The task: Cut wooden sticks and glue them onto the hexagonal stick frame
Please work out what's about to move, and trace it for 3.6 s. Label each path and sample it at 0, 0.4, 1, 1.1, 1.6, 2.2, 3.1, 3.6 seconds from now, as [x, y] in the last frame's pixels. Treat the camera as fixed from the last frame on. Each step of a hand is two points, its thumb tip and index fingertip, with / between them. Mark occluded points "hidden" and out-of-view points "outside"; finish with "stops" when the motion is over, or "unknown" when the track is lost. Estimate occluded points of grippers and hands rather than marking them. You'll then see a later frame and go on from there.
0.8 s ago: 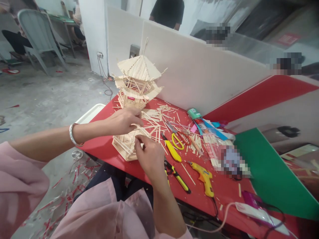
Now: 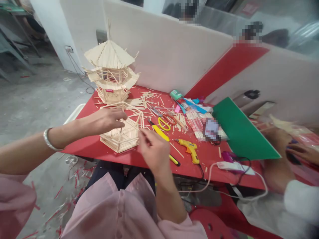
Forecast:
yellow hot glue gun: [190, 147] [190, 147] [190, 146] [194, 146] [147, 144] [145, 142] stops
right hand: [142, 133]/[139, 130] [193, 149]/[196, 148] [191, 153]/[193, 152] [194, 152]/[194, 152] [148, 152]/[151, 155] [145, 150]/[146, 153] [145, 150]/[146, 155] [143, 152]/[145, 158]

